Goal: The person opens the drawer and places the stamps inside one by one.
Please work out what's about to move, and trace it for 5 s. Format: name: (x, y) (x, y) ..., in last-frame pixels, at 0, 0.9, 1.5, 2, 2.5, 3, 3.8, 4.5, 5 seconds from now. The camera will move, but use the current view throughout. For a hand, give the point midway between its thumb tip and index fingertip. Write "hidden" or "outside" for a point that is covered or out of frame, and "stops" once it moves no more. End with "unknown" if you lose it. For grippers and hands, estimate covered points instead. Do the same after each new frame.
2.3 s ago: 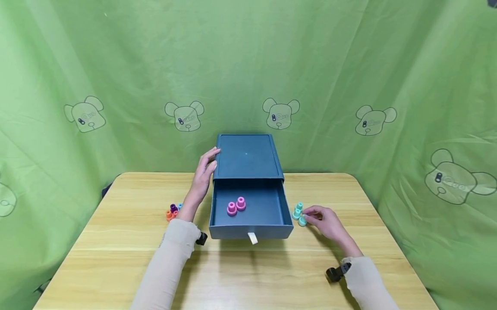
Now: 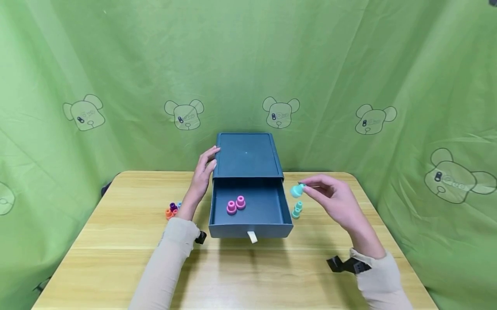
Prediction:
teal stamp: (297, 190) (270, 188) (262, 190) (256, 193) (252, 198) (250, 202) stops
right hand: (313, 186) (286, 184) (277, 185) (271, 188) (267, 192) (264, 196) (261, 200) (260, 201) (263, 197)

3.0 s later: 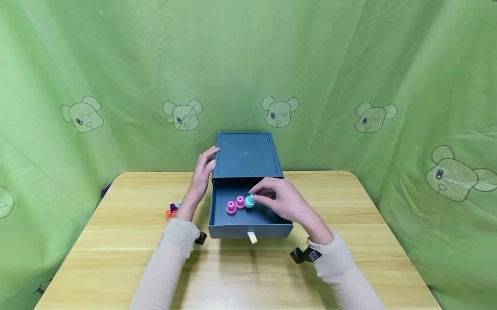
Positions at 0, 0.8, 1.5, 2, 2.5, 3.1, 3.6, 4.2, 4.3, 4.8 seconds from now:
right hand: (264, 196) (261, 200) (260, 201) (263, 197) (299, 182) (313, 194) (314, 205) (310, 208) (309, 208) (307, 210)

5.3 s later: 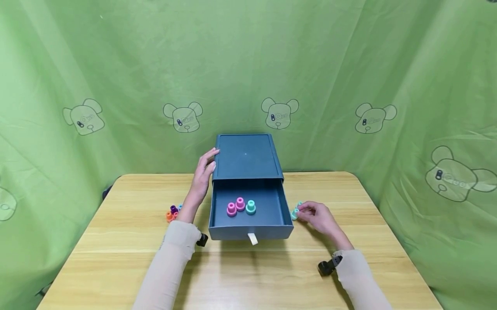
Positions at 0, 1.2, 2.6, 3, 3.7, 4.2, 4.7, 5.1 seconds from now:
teal stamp: (295, 214) (301, 194) (262, 198) (248, 206) (242, 215) (242, 219) stops
right hand: (309, 211) (317, 192) (280, 196) (264, 204) (258, 213) (256, 216) (257, 216) (267, 205)

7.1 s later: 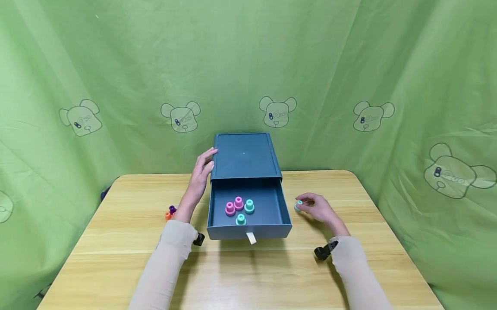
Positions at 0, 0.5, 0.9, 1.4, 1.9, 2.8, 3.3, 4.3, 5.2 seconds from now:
teal stamp: (298, 205) (298, 205) (298, 204) (297, 197) (297, 190) (290, 186) (282, 191) (258, 211) (257, 216)
right hand: (308, 201) (308, 202) (309, 199) (309, 193) (308, 187) (302, 182) (294, 188) (270, 210) (268, 215)

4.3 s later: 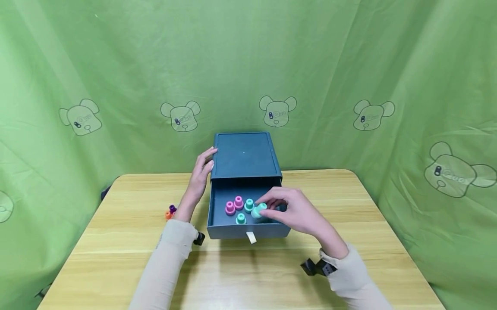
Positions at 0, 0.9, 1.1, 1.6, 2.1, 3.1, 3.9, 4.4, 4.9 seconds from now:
right hand: (270, 209) (269, 214) (269, 214) (268, 214) (268, 214) (279, 203) (278, 239) (269, 244) (263, 240)

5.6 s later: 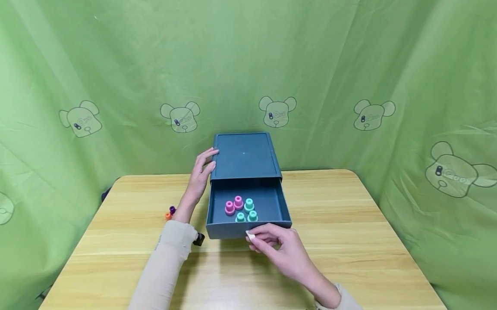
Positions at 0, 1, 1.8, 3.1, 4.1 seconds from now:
teal stamp: (249, 204) (248, 197) (248, 184) hidden hidden
teal stamp: (241, 217) (240, 207) (240, 192) hidden hidden
teal stamp: (252, 216) (252, 207) (251, 191) hidden hidden
blue drawer with white pull tab: (248, 209) (248, 204) (248, 194) (247, 188) (247, 187)
right hand: (261, 237) (261, 225) (261, 208) (260, 191) (260, 189)

